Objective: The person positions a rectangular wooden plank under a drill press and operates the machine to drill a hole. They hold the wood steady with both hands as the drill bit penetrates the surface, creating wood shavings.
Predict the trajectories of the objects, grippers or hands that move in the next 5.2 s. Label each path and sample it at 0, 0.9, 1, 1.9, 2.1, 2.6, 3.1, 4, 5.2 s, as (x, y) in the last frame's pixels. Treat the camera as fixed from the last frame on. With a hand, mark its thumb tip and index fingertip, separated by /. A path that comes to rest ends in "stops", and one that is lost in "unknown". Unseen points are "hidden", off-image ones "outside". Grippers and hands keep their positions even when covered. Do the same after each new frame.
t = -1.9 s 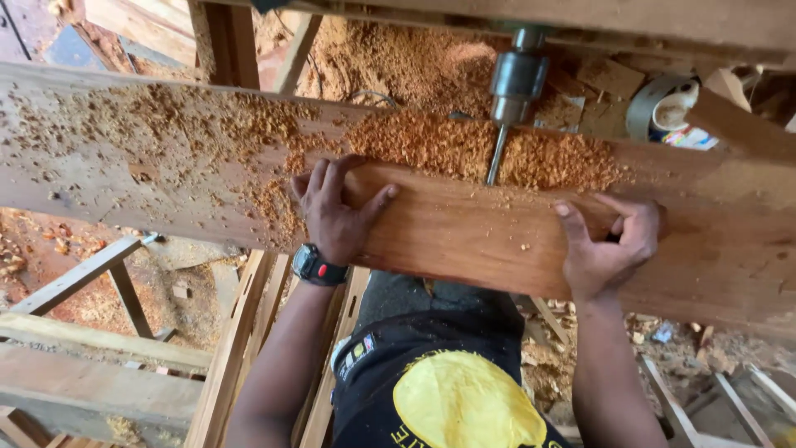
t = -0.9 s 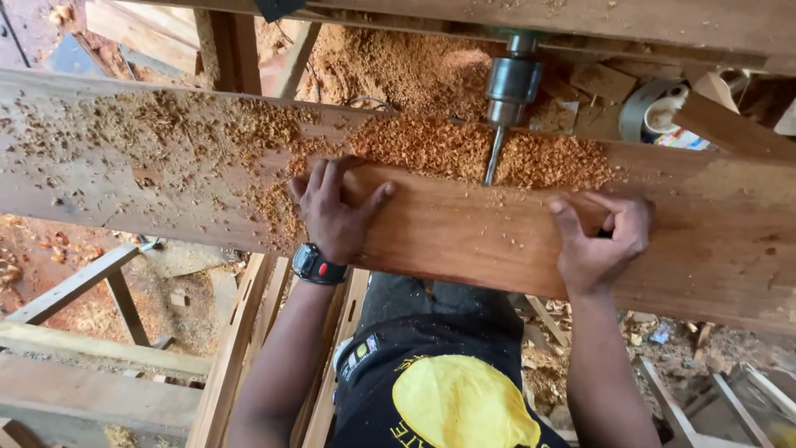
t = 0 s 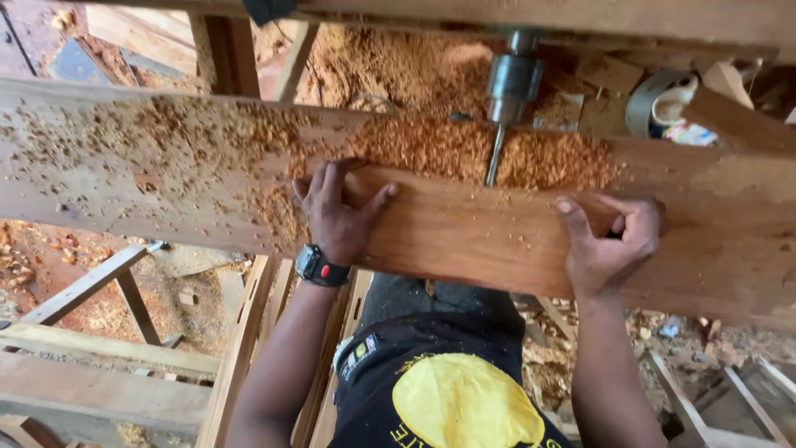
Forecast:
short rectangular wooden plank: (473, 234) (469, 234) (470, 247) (471, 235) (472, 229) (475, 231) (476, 236) (466, 230) (451, 233)
left hand: (396, 188)/(366, 166) (404, 192)/(371, 167) (402, 188)/(371, 166) (401, 188)/(368, 167) (397, 185)/(366, 165) (404, 183)/(373, 160) (402, 188)/(369, 166) (394, 185)/(357, 161) (374, 181)/(339, 163)
right hand: (565, 202)/(597, 205) (564, 216)/(595, 220) (566, 211)/(598, 217) (566, 204)/(599, 208) (566, 197)/(599, 200) (571, 207)/(604, 213) (569, 197)/(603, 202) (548, 195)/(587, 197) (529, 188)/(570, 188)

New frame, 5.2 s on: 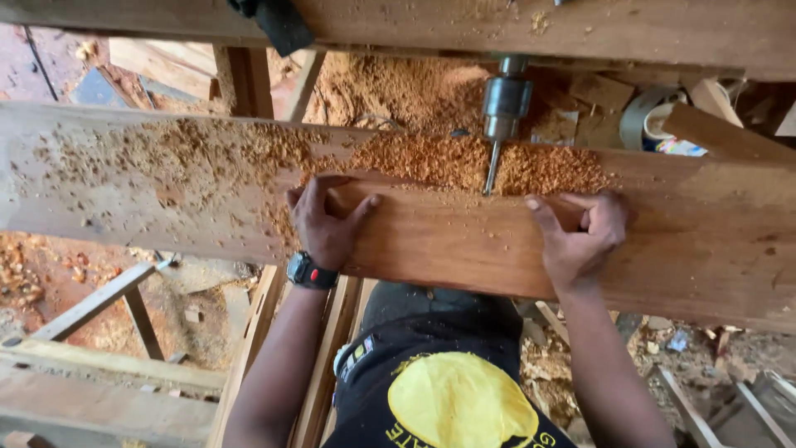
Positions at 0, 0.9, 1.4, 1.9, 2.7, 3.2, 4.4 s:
short rectangular wooden plank: (454, 241) (435, 234) (475, 258) (483, 245) (480, 243) (471, 253) (481, 247)
left hand: (381, 194)/(348, 177) (364, 192)/(331, 168) (410, 217)/(376, 194) (414, 206)/(379, 184) (408, 203)/(374, 185) (408, 202)/(375, 179) (412, 195)/(378, 172)
right hand: (526, 199)/(566, 198) (518, 203)/(549, 200) (565, 231)/(595, 228) (580, 218)/(607, 220) (576, 210)/(603, 212) (571, 222)/(599, 225) (577, 214)/(601, 220)

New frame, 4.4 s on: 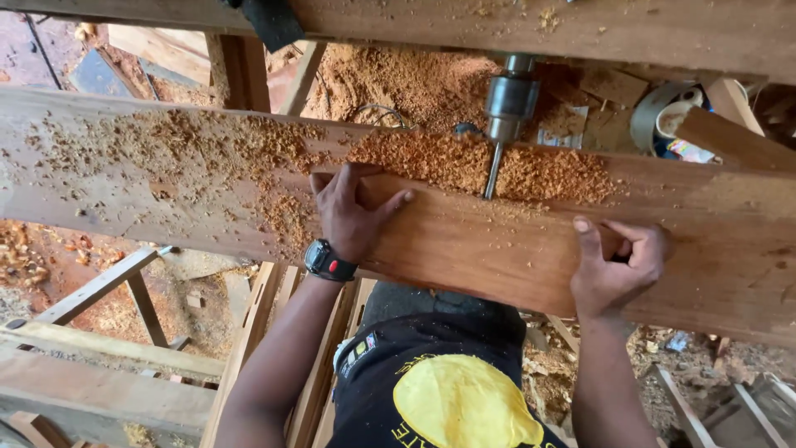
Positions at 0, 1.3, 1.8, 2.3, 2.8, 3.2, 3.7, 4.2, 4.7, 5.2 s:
short rectangular wooden plank: (481, 250) (474, 241) (468, 238) (475, 260) (474, 243) (463, 240) (481, 254) (484, 259) (491, 247) (487, 253)
left hand: (412, 194)/(377, 169) (402, 196)/(370, 172) (396, 188)/(362, 165) (417, 199)/(380, 169) (401, 203)/(370, 182) (392, 192)/(357, 172) (415, 206)/(380, 187) (419, 215)/(382, 199) (423, 198)/(386, 181) (422, 205)/(385, 186)
right hand: (583, 219)/(607, 225) (577, 204)/(605, 218) (564, 193)/(596, 209) (573, 235)/(600, 239) (566, 224)/(599, 223) (557, 212)/(590, 209) (576, 235)/(610, 226) (582, 241)/(613, 231) (595, 220)/(625, 214) (591, 229)/(618, 224)

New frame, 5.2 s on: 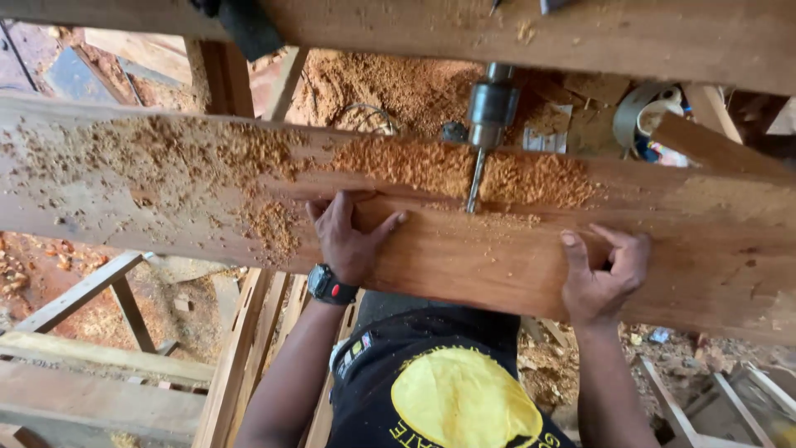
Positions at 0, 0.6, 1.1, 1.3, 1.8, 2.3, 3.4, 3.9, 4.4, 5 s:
left hand: (407, 213)/(371, 195) (407, 212)/(372, 192) (407, 212)/(371, 191) (403, 227)/(369, 211) (404, 210)/(364, 194) (406, 219)/(366, 199) (402, 205)/(369, 181) (410, 204)/(374, 184) (402, 208)/(366, 189) (410, 202)/(374, 184)
right hand: (571, 236)/(597, 231) (575, 232)/(599, 229) (575, 233)/(602, 232) (566, 247)/(589, 243) (573, 223)/(595, 221) (568, 241)/(589, 242) (575, 223)/(595, 227) (579, 229)/(597, 232) (574, 219)/(597, 226) (582, 231)/(601, 243)

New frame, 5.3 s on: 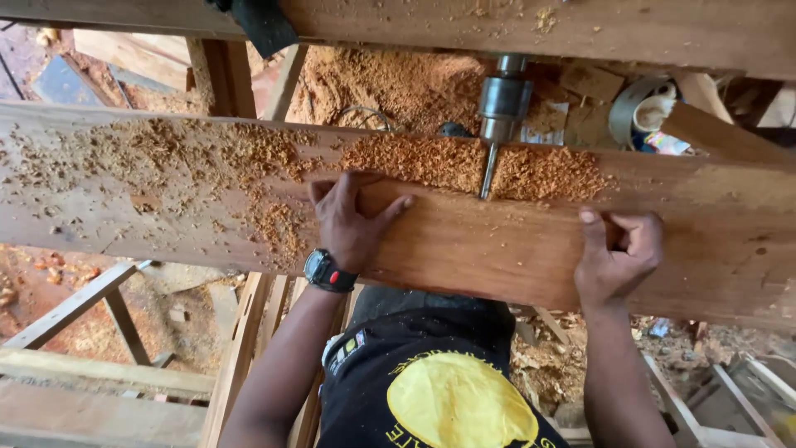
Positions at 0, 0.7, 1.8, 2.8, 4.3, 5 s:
short rectangular wooden plank: (479, 249) (483, 245) (506, 255) (501, 250) stops
left hand: (412, 202)/(374, 181) (408, 199)/(363, 183) (432, 204)/(395, 185) (434, 202)/(384, 196) (425, 200)/(391, 184) (426, 204)/(381, 192)
right hand: (589, 213)/(609, 226) (587, 202)/(607, 214) (615, 211)/(633, 226) (612, 217)/(631, 232) (609, 213)/(628, 230) (608, 204)/(630, 219)

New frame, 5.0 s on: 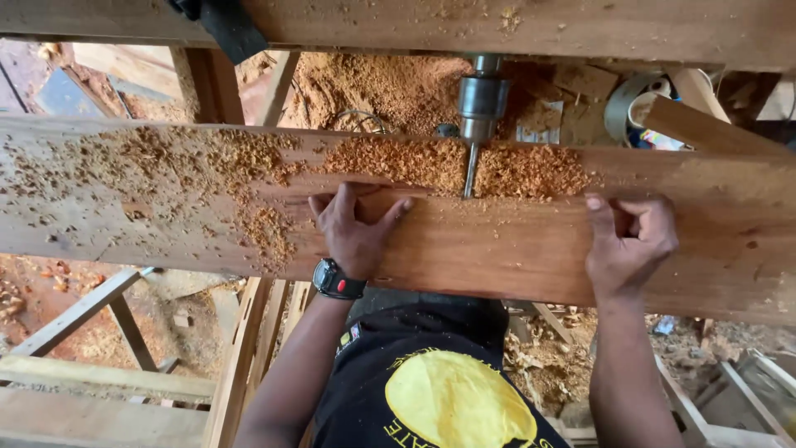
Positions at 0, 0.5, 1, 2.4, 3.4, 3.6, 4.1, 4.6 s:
short rectangular wooden plank: (486, 248) (483, 264) (485, 245) (486, 236) (479, 255) (472, 260) (479, 249) (472, 245)
right hand: (594, 200)/(618, 215) (588, 219)/(610, 234) (597, 202)/(620, 218) (596, 201)/(619, 217) (589, 203)/(611, 220) (585, 221)/(604, 234) (591, 208)/(610, 227) (591, 216)/(606, 234)

